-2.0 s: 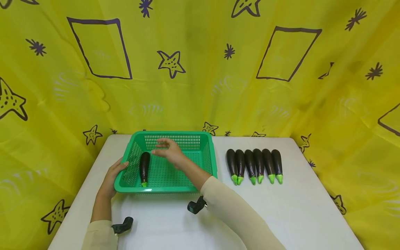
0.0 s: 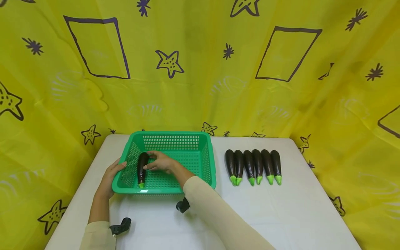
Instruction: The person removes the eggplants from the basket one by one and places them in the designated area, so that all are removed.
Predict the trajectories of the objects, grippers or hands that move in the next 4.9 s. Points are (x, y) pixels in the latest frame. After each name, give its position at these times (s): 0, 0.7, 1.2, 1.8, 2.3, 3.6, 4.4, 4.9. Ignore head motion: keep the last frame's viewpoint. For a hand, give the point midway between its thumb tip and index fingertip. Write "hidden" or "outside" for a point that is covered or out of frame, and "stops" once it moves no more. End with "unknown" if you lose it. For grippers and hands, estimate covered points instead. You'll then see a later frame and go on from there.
dark purple eggplant: (143, 169) (140, 168) (140, 168) (145, 168) (147, 163) (157, 162) (178, 156) (191, 150)
right hand: (147, 160) (147, 160) (144, 161) (144, 160) (147, 154) (158, 153) (179, 145) (193, 139)

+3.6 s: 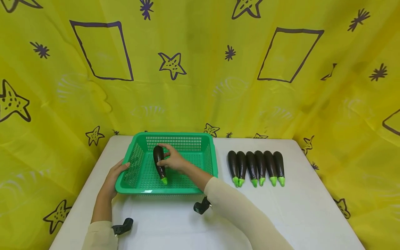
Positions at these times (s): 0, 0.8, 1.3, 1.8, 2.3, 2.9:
dark purple eggplant: (160, 163) (180, 157) (193, 151) (210, 149) (229, 153) (250, 160)
right hand: (160, 154) (181, 146) (195, 140) (213, 139) (233, 141) (254, 149)

